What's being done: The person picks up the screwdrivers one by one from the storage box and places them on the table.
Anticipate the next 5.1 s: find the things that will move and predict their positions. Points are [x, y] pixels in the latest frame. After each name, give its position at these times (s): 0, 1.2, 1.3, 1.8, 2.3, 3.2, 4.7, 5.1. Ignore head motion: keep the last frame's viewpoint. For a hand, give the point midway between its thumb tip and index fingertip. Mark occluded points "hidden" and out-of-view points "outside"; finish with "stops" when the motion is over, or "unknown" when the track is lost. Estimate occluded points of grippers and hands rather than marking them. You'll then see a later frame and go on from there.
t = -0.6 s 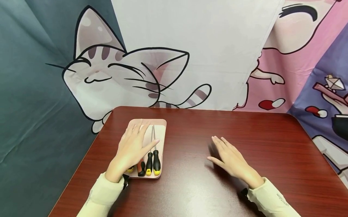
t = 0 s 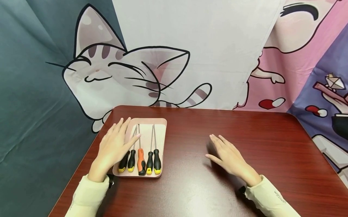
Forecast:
left hand: [134, 127] [122, 138] [122, 140] [122, 144] stops
right hand: [208, 146] [189, 146] [186, 146] [171, 147] [157, 149] [155, 151] [150, 153] [149, 153]

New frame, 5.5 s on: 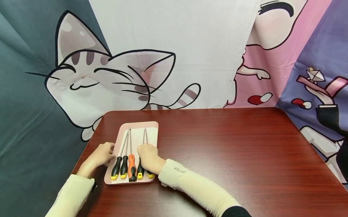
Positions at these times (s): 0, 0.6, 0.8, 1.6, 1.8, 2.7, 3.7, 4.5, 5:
black and yellow screwdriver: [148, 155] [147, 156] [147, 156] [145, 155] [145, 155] [147, 153] [152, 148] [160, 146] [165, 148]
right hand: [141, 158] [141, 159] [141, 158] [141, 158] [141, 158] [143, 156] [150, 149] [158, 148] [163, 149]

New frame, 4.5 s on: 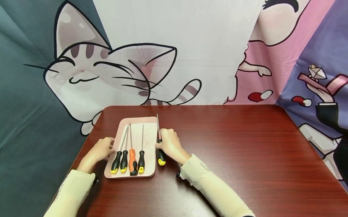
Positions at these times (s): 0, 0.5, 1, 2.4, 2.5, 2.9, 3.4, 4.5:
black and yellow screwdriver: [160, 142] [165, 144] [169, 147] stops
right hand: [159, 144] [164, 145] [167, 149] [168, 151] [167, 151] [166, 150] [164, 146] [150, 139]

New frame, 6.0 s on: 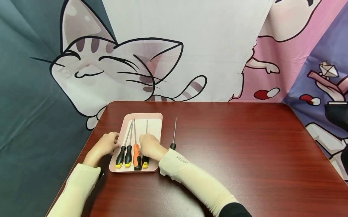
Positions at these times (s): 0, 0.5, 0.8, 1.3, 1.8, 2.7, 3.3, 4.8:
black and yellow screwdriver: [146, 146] [146, 146] [146, 146] [146, 147] [145, 146] [148, 143] [150, 142] [175, 139]
right hand: [141, 149] [141, 149] [141, 148] [141, 148] [141, 147] [143, 145] [147, 144] [173, 140]

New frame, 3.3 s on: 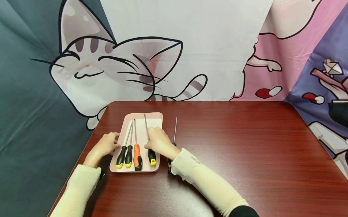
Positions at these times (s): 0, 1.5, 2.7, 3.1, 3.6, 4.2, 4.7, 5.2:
black and yellow screwdriver: [150, 142] [175, 139] [186, 143] stops
right hand: [147, 144] [174, 140] [184, 146] [186, 147] [185, 147] [185, 147] [182, 141] [173, 136]

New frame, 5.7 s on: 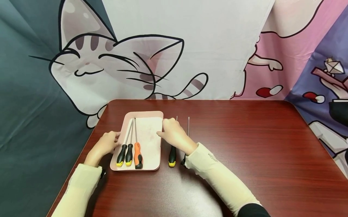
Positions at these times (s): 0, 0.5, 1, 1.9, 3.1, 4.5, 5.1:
right hand: [160, 133] [148, 136] [137, 144] [131, 148] [133, 150] [137, 147] [138, 145]

